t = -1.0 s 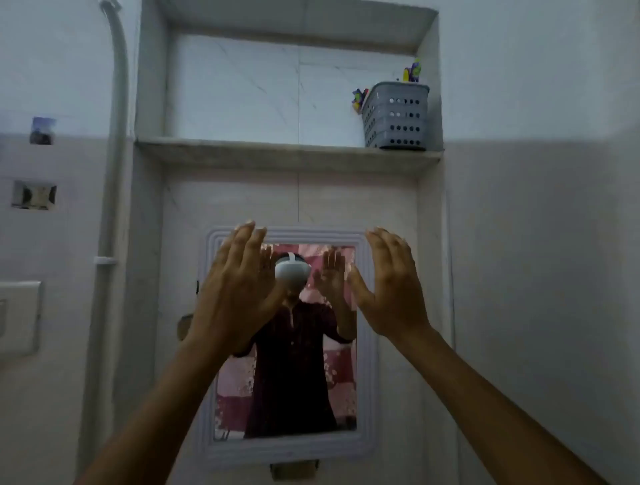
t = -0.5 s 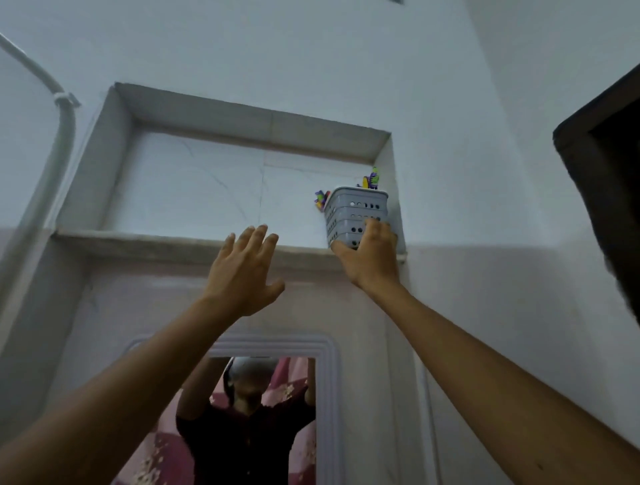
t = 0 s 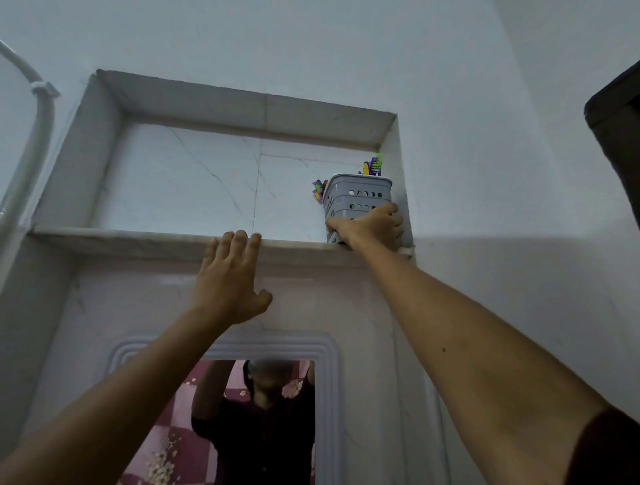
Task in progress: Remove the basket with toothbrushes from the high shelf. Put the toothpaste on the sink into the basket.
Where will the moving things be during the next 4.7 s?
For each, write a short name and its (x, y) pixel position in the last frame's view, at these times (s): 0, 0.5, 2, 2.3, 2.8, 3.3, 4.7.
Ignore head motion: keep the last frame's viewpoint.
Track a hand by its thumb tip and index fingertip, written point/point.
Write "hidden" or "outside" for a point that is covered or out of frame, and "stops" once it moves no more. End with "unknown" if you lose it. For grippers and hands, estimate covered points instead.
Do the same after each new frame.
gray perforated toothbrush basket: (358, 208) (353, 180) outside hidden outside outside outside
right hand: (326, 222)/(390, 210) (319, 189)/(391, 181) unknown

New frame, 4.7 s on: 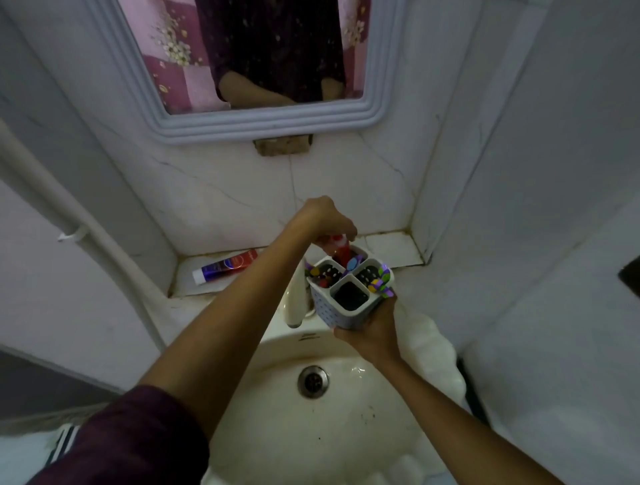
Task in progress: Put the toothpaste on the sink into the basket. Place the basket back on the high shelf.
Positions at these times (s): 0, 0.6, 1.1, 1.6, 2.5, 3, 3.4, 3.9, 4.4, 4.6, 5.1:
gray perforated toothbrush basket: (348, 290) (360, 291) (345, 285) (345, 290) (349, 288) (355, 268) (357, 120) hidden hidden hidden hidden
red toothpaste tube with red cap: (340, 249) (352, 258) (337, 252) (341, 254) (350, 250) (355, 223) outside hidden hidden hidden hidden
blue and red toothpaste tube with white cap: (228, 266) (225, 266) (216, 245) (323, 277) (354, 294) (362, 263) (381, 72) hidden hidden hidden hidden
left hand: (354, 234)/(339, 234) (211, 286)/(203, 267) (210, 243)/(198, 243) (328, 260)/(314, 255) (299, 218)/(296, 212) (239, 271)/(234, 263) (205, 117)/(198, 106) unknown
right hand: (333, 329)/(370, 289) (337, 337)/(361, 297) (320, 327)/(360, 290) (331, 334)/(365, 293) (335, 332)/(370, 294) (330, 309)/(378, 267) (325, 174)/(403, 98) unknown

